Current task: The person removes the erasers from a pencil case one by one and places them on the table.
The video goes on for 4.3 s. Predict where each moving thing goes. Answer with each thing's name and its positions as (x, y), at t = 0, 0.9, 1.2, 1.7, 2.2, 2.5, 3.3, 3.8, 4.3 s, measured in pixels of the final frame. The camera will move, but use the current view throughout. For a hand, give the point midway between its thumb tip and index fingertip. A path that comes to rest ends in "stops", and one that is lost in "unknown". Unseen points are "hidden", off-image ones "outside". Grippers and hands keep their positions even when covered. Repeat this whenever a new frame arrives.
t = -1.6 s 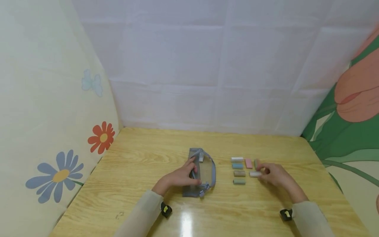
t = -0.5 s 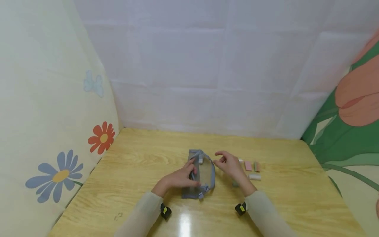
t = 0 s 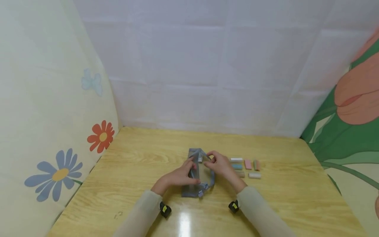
white rectangular eraser: (200, 158) (200, 158) (200, 157) (201, 157) (203, 157) (204, 157) (204, 159) (206, 162) (209, 164)
right hand: (199, 159) (195, 161) (195, 160) (197, 160) (198, 159) (199, 160) (201, 165) (203, 166) (205, 167)

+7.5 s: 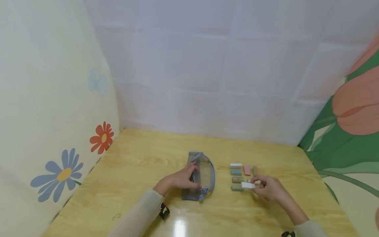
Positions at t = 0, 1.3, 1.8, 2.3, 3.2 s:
white rectangular eraser: (249, 186) (254, 189) stops
left hand: (193, 179) (193, 179) (194, 179) (194, 179) (203, 172)
right hand: (245, 187) (250, 190) (251, 191) (251, 191) (257, 184)

